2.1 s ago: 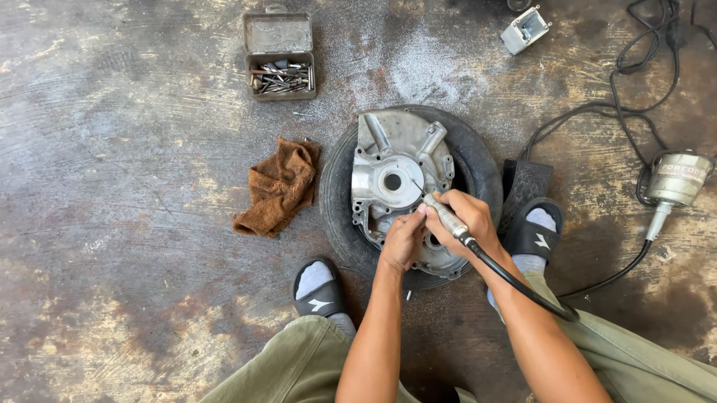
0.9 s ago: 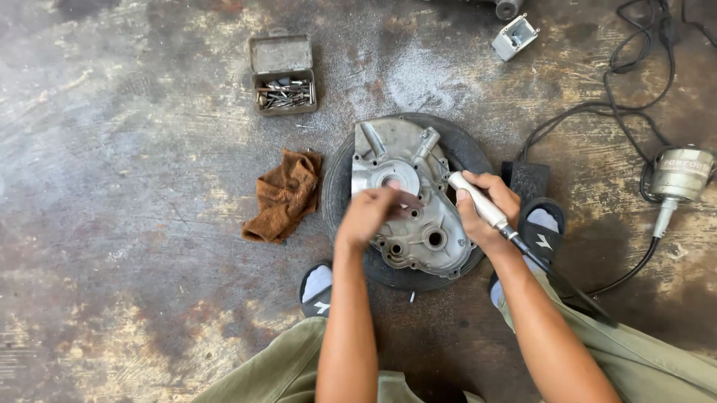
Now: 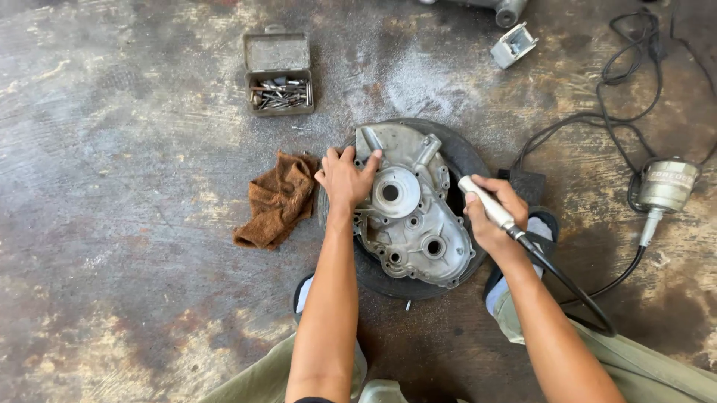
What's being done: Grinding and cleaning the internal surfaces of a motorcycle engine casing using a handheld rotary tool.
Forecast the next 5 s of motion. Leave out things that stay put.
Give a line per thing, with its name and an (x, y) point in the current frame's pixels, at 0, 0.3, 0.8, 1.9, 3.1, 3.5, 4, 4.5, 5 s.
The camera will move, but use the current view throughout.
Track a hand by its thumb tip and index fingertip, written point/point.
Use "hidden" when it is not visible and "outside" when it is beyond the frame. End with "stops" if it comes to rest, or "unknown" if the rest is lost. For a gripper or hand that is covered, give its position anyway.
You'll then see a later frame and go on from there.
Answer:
silver engine casing half: (410, 204) (409, 204) (410, 189) (404, 183) stops
flex-shaft rotary tool handpiece: (488, 204) (510, 202) (516, 207) (457, 224) (441, 231) (438, 230) stops
left hand: (380, 154)/(357, 159) (366, 146)/(362, 156) (343, 155)/(347, 170) (372, 183)/(319, 171) (388, 238)/(351, 174) stops
right hand: (473, 193)/(475, 178) (496, 187)/(499, 173) (498, 192)/(500, 178) (440, 214)/(443, 204) (425, 222)/(431, 213) (422, 220)/(429, 215) (420, 220)/(427, 215) (419, 218)/(428, 213) (423, 216)/(431, 209)

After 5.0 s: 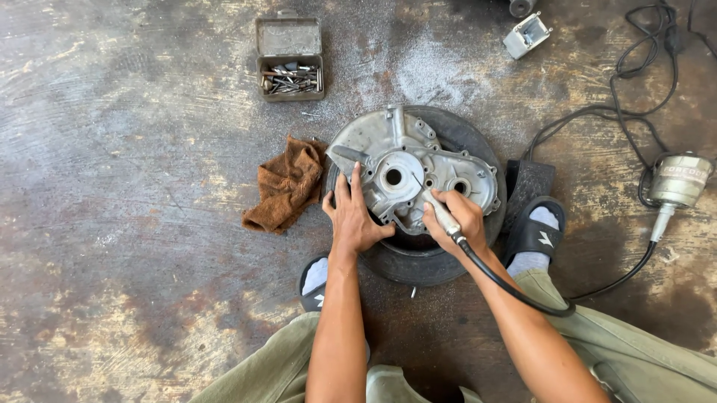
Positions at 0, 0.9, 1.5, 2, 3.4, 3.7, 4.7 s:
right hand: (426, 205)/(435, 199) (430, 198)/(437, 193) (429, 206)/(438, 202) (428, 207)/(437, 204) (422, 210)/(431, 206) (423, 209)/(431, 205) (418, 215)/(427, 211)

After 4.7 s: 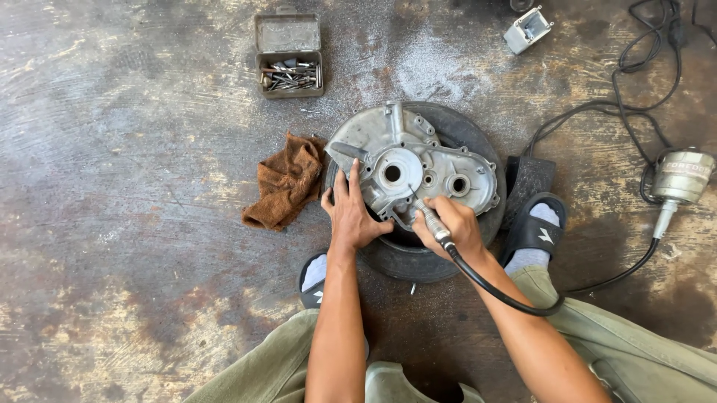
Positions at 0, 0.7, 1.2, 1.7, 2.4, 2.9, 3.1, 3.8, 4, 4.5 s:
silver engine casing half: (408, 170) (406, 170) (405, 170) (410, 175) (398, 176) (382, 186) (391, 188) (391, 189) (395, 188) (411, 172)
flex-shaft rotary tool handpiece: (434, 223) (430, 222) (430, 221) (486, 195) (503, 193) (490, 184) (485, 178) (491, 177) (497, 171) (512, 129)
left hand: (392, 223)/(356, 160) (391, 223)/(353, 160) (389, 222)/(352, 158) (379, 171)/(318, 137) (375, 132)/(337, 128) (340, 148)/(312, 156) (338, 145)/(311, 158) stops
right hand: (419, 213)/(427, 209) (416, 211)/(424, 208) (415, 210)/(424, 205) (474, 180)/(481, 174) (492, 178)/(496, 173) (474, 173)/(482, 153) (458, 173)/(471, 157) (483, 162)/(495, 157) (490, 155)/(501, 148) (501, 110)/(509, 101)

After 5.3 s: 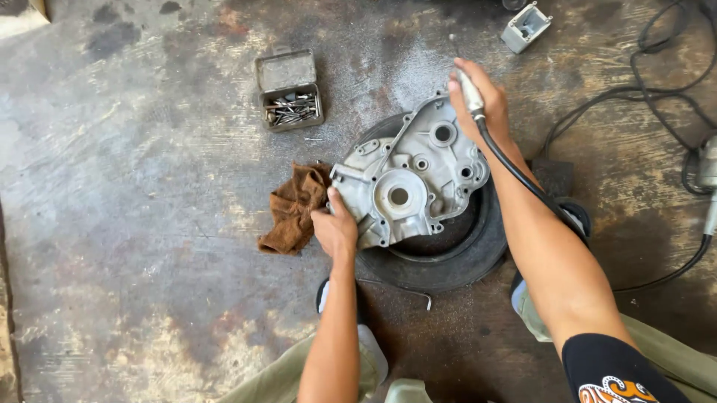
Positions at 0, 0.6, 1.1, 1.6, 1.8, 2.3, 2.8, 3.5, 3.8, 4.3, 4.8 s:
flex-shaft rotary tool handpiece: (469, 93) (456, 104) (479, 225) (453, 249) (448, 253) (446, 251) (441, 252) (435, 258) (435, 256) (441, 246) (444, 240)
left hand: (331, 190)/(333, 214) (332, 197)/(322, 218) (382, 188)/(344, 167) stops
right hand: (450, 83)/(456, 59) (437, 94)/(446, 63) (455, 217)/(458, 199) (433, 238)/(436, 225) (430, 243)/(432, 230) (429, 241)/(432, 231) (423, 241)/(428, 232) (418, 247)/(424, 239) (419, 244)/(425, 237) (424, 236)/(430, 229) (426, 230)/(431, 222)

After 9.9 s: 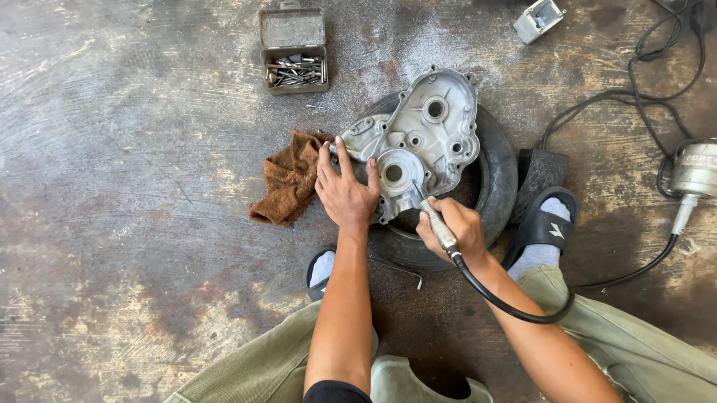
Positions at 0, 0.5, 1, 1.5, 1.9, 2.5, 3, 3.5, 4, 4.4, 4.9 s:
silver engine casing half: (412, 146) (412, 144) (412, 143) (412, 144) (412, 144) (412, 143) (411, 141) (414, 143) (404, 154) (381, 145) (378, 146)
flex-shaft rotary tool handpiece: (439, 226) (437, 228) (434, 229) (435, 228) (436, 229) (438, 223) (432, 226) (490, 203) (522, 200) (485, 205) (450, 219)
left hand: (373, 159)/(338, 136) (374, 159)/(338, 136) (373, 158)/(337, 135) (373, 158)/(338, 135) (372, 158)/(337, 134) (373, 157)/(337, 134) (371, 155)/(336, 133) (390, 158)/(344, 131) (382, 170)/(345, 132) (371, 167)/(325, 160) (370, 165)/(327, 170)
right hand: (422, 215)/(432, 210) (421, 218)/(430, 213) (418, 219)/(427, 214) (420, 218)/(427, 213) (420, 217)/(428, 213) (422, 212)/(430, 206) (417, 215)/(425, 209) (474, 190)/(471, 182) (506, 182)/(504, 171) (468, 190)/(469, 181) (433, 207)/(437, 198)

